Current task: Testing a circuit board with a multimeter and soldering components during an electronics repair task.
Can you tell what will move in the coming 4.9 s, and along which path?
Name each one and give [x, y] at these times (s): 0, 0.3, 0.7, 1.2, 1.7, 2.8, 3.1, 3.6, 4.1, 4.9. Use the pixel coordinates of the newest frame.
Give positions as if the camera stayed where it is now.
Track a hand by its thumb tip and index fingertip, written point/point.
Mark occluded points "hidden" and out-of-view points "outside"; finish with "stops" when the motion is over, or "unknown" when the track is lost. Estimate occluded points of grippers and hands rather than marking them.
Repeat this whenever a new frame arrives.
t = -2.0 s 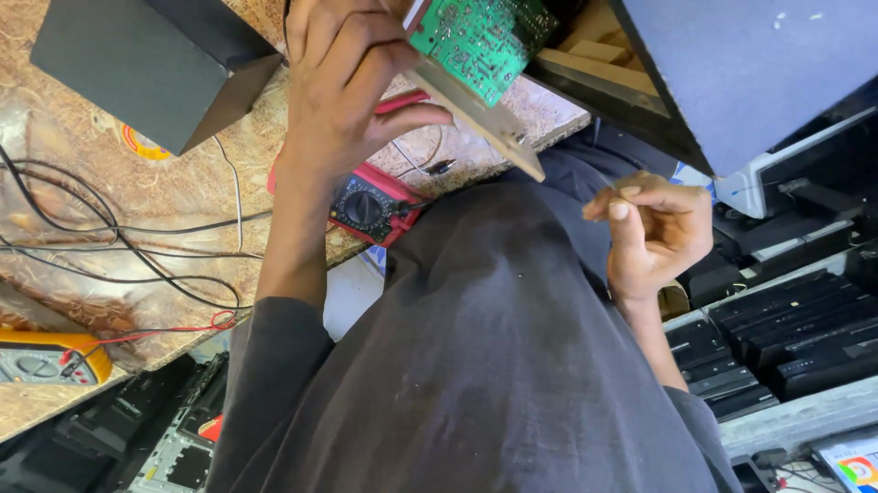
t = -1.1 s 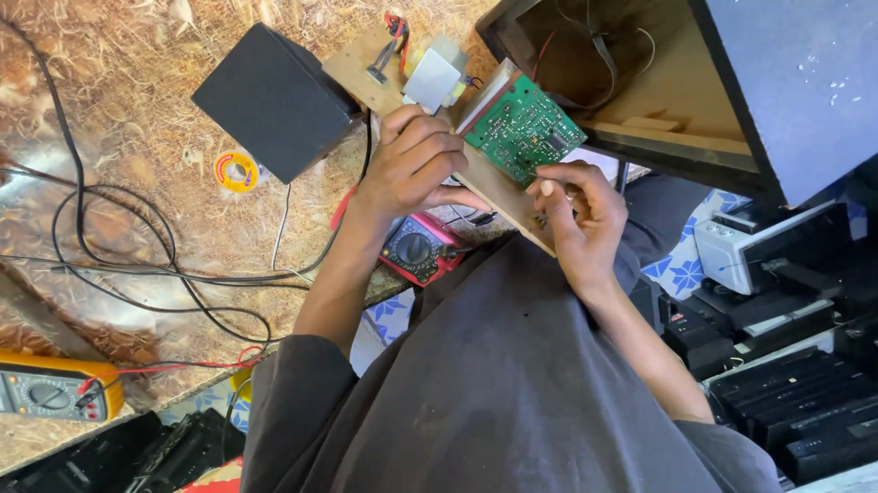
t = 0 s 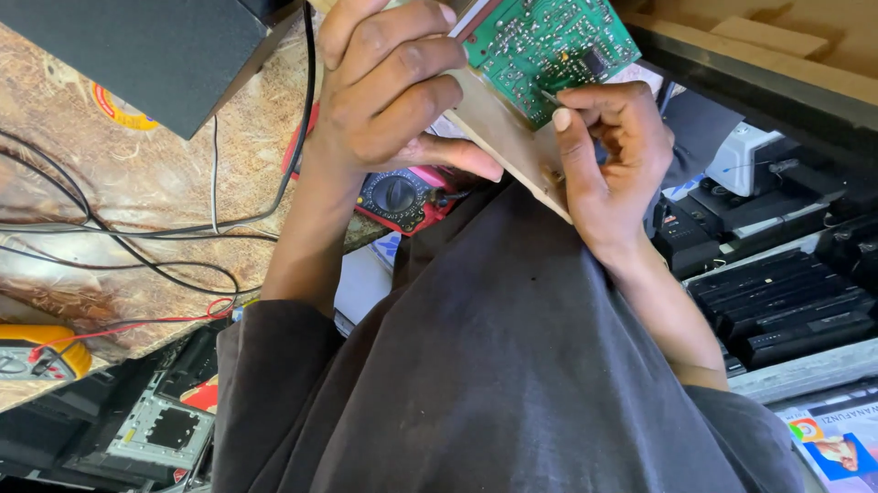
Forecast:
wooden panel with green circuit board: [491, 79] [487, 72] [486, 76] [484, 76] [475, 74] [466, 68] stops
small thin metal tool: [551, 97] [540, 92] [529, 80] [527, 75] hidden [507, 58] stops
left hand: [501, 181]/[445, 99] [504, 178]/[448, 93] [502, 179]/[451, 86] [498, 176]/[450, 85] [490, 172]/[442, 92] [446, 94]/[447, 62] [445, 94]/[444, 63] [447, 91]/[446, 61] [445, 90]/[444, 61] [440, 91]/[444, 60]
right hand: [567, 107]/[571, 102] [554, 101]/[559, 97] [546, 94]/[545, 88] [544, 89]/[541, 85] [544, 67]/[544, 61] [527, 56]/[525, 56] [525, 57]/[522, 57] [525, 55]/[522, 56] [531, 54]/[522, 57] [532, 55]/[522, 59]

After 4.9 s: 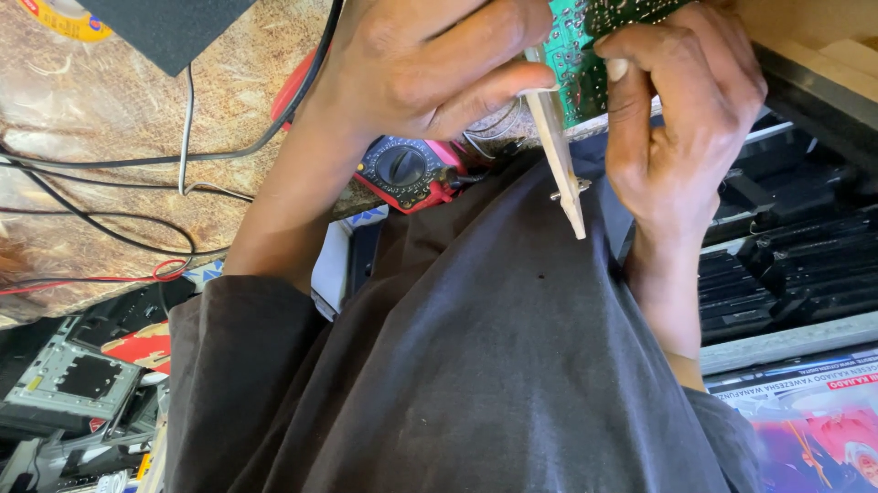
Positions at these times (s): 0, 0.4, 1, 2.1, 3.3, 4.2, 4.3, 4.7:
wooden panel with green circuit board: [562, 52] [559, 52] [557, 50] [554, 45] [553, 30] [559, 33] stops
right hand: [624, 49]/[604, 49] [622, 51]/[601, 51] [621, 49]/[602, 51] [618, 64]/[591, 65] [611, 56]/[585, 57] [626, 57]/[598, 58] stops

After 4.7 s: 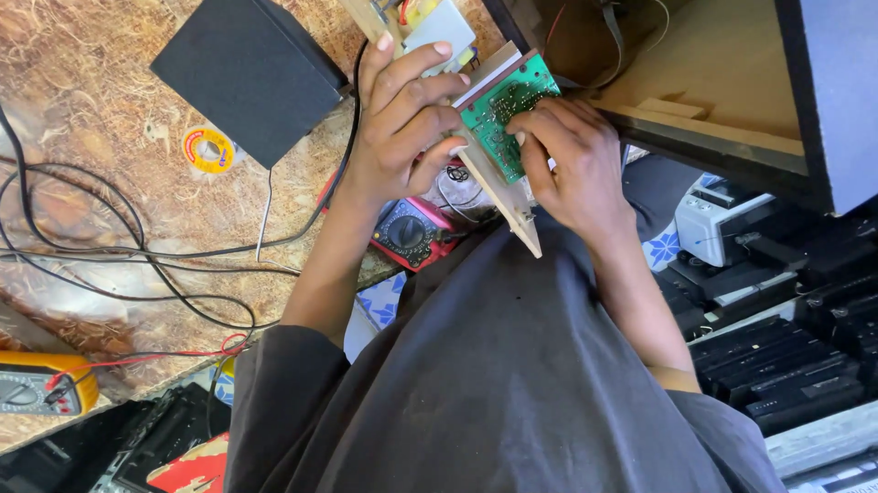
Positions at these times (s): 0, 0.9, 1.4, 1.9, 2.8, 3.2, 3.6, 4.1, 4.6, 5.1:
wooden panel with green circuit board: [475, 120] [474, 121] [466, 125] [458, 127] [446, 126] stops
left hand: [459, 144]/[455, 130] [458, 147]/[458, 129] [440, 140]/[449, 130] [436, 129]/[442, 131] stops
right hand: [528, 128]/[513, 132] [524, 128]/[511, 132] [516, 134]/[503, 139] [505, 128]/[496, 140] [501, 129]/[492, 136] [494, 128]/[490, 135] stops

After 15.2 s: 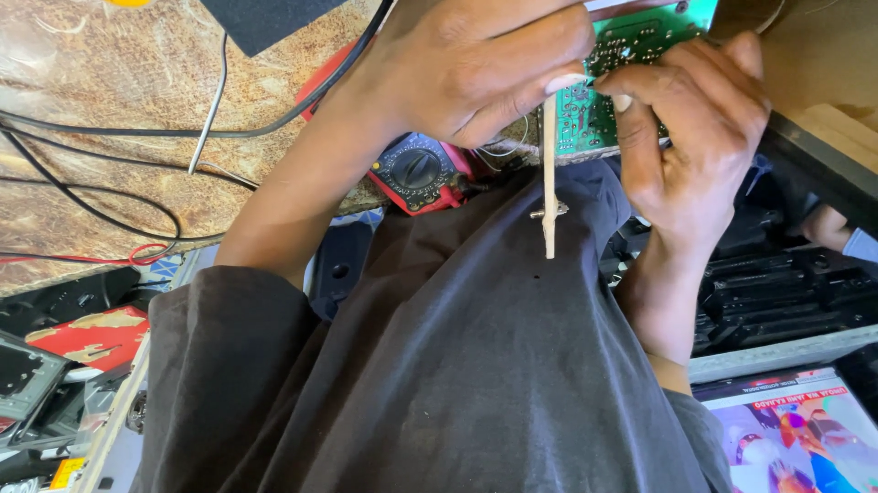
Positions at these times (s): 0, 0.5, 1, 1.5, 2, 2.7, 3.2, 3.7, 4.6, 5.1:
wooden panel with green circuit board: [590, 64] [591, 64] [587, 68] [585, 80] [586, 80] [594, 84] [600, 68] [621, 42] [624, 43] [614, 30]
left hand: [573, 68]/[554, 67] [574, 70]/[559, 68] [568, 76]/[551, 73] [564, 66]/[549, 65] [565, 76]/[550, 63] [572, 89]/[563, 58] [564, 68]/[555, 53] [605, 74]/[547, 51] [607, 77]/[551, 52] [598, 67]/[548, 48]
right hand: [621, 75]/[603, 82] [626, 80]/[602, 86] [621, 82]/[599, 85] [628, 86]/[599, 94] [626, 91]/[596, 100] [627, 85]/[599, 98] [652, 89]/[621, 95] [637, 91]/[627, 96] [631, 90]/[630, 105] [659, 93]/[636, 107]

